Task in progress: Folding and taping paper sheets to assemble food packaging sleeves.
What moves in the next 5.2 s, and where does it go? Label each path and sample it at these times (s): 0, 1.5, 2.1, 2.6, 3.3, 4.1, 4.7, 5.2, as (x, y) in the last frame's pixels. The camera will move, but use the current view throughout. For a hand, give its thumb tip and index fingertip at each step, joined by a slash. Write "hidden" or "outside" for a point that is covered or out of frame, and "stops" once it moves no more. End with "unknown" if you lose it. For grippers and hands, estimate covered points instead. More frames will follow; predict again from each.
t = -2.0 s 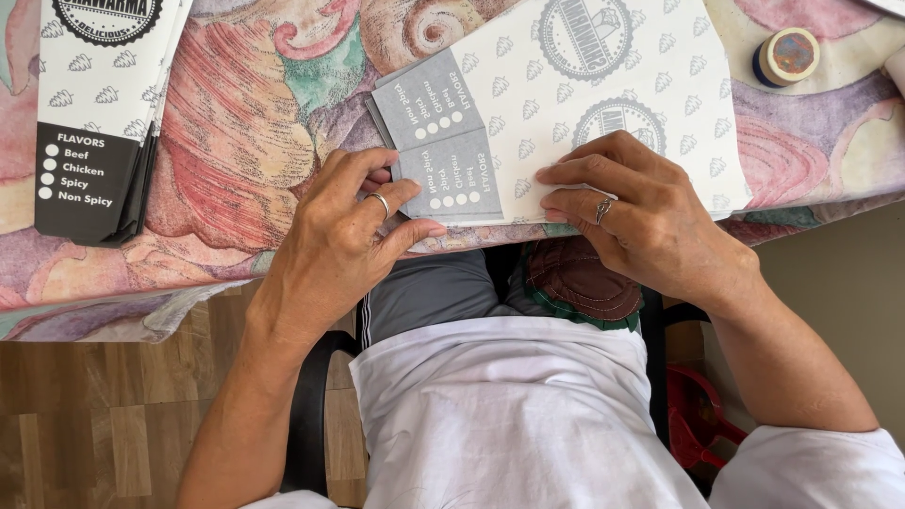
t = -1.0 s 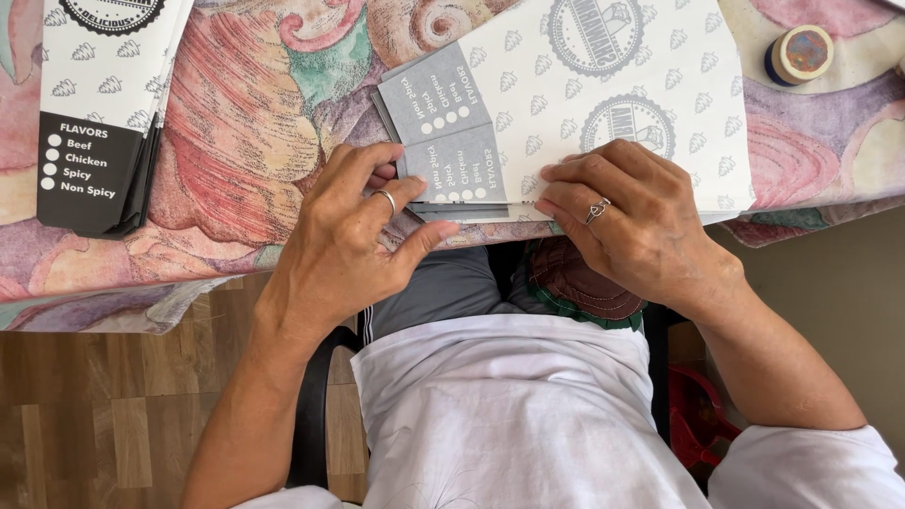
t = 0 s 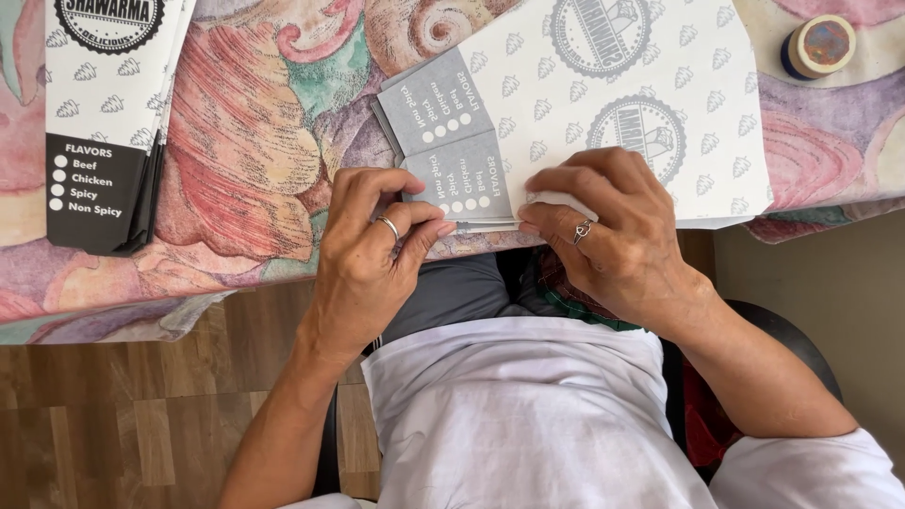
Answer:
printed shawarma wrapper sheet: (597, 105) (592, 99) (602, 99) (607, 103) (605, 104) (616, 101) (613, 102) (604, 100)
small tape roll: (819, 48) (819, 48) (819, 48) (819, 48) (819, 48) (819, 48) (819, 48) (715, 149)
left hand: (450, 216)/(433, 215) (475, 223)/(470, 222) (518, 261)/(534, 207) (462, 228)/(570, 199) (465, 225)/(614, 204) (468, 224)/(612, 200) (462, 224)/(613, 203) (483, 234)/(613, 199)
right hand: (534, 207)/(529, 212) (523, 196)/(539, 198) (585, 195)/(602, 189) (622, 200)/(642, 191) (639, 200)/(650, 192) (674, 202)/(707, 190) (734, 192)/(760, 173) (689, 159)/(729, 136)

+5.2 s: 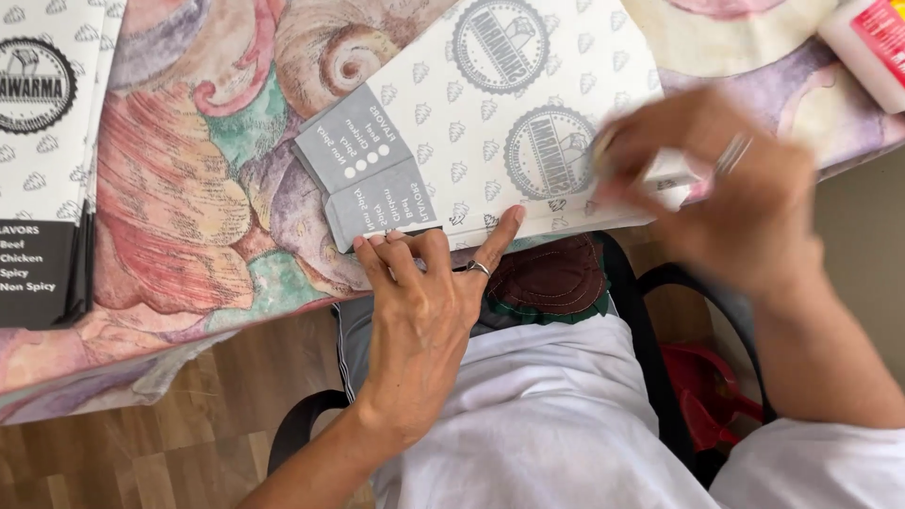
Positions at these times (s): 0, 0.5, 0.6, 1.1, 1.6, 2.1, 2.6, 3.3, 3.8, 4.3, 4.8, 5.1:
printed shawarma wrapper sheet: (501, 119) (501, 120) (499, 122) (493, 120) (478, 124) (468, 120) (461, 133) (469, 125) (472, 124) (467, 132) (468, 139) (471, 140)
small tape roll: (611, 153) (599, 209) (536, 227) (642, 206) (639, 205) (436, 234) (416, 235) (283, 259) (272, 249) (277, 244) (267, 242) (267, 242)
left hand: (410, 260)/(525, 212) (422, 257)/(524, 211) (431, 259)/(521, 211) (399, 256)/(520, 212) (385, 246)/(504, 217) (395, 252)/(421, 233) (428, 263)/(423, 234) (309, 269)/(283, 255) (305, 259)/(291, 250) (282, 255)/(273, 245) (350, 240)/(351, 267) (337, 232)/(344, 283)
right hand: (593, 164)/(622, 139) (598, 237)/(607, 217) (544, 244)/(547, 219) (625, 239)/(635, 216) (614, 233)/(627, 205) (439, 270)/(431, 225) (433, 267)/(416, 194) (496, 234)/(489, 232) (497, 241)/(492, 232) (492, 239)/(486, 233) (490, 221)/(485, 227) (486, 224)/(487, 222)

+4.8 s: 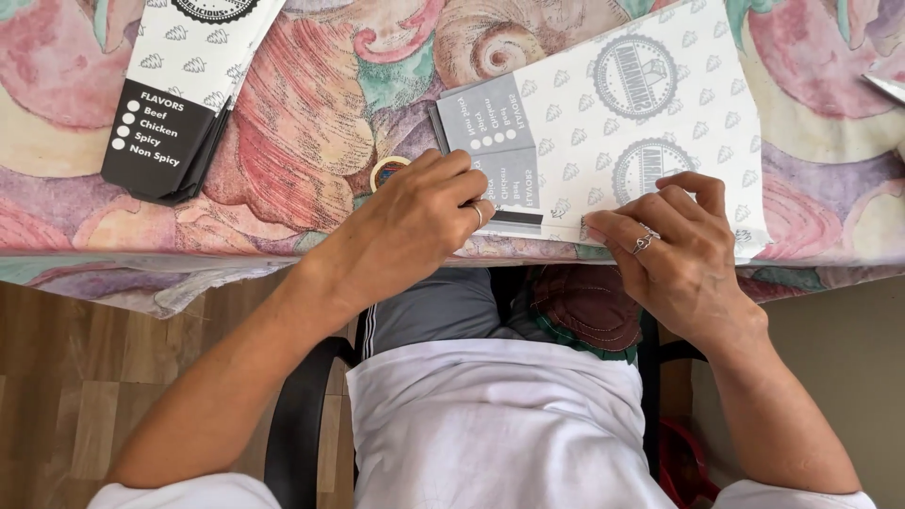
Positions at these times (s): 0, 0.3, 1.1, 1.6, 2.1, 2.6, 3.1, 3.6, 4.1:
printed shawarma wrapper sheet: (611, 139) (613, 140) (637, 119) (598, 124) (599, 130) (585, 150) (598, 160) (606, 162) (614, 165)
left hand: (464, 199)/(459, 223) (457, 188)/(447, 236) (534, 249)/(519, 228) (554, 237)/(522, 177) (557, 247)/(518, 182) (556, 246)/(518, 183) (527, 219)/(510, 203) (493, 174)/(484, 219) (481, 170)/(488, 199)
right hand: (602, 216)/(593, 221) (595, 218)/(595, 218) (616, 185)/(625, 207) (571, 190)/(575, 207) (580, 28)/(576, 26) (592, 128)/(594, 130) (571, 196)/(571, 201) (576, 203)/(576, 204) (682, 231)/(682, 232)

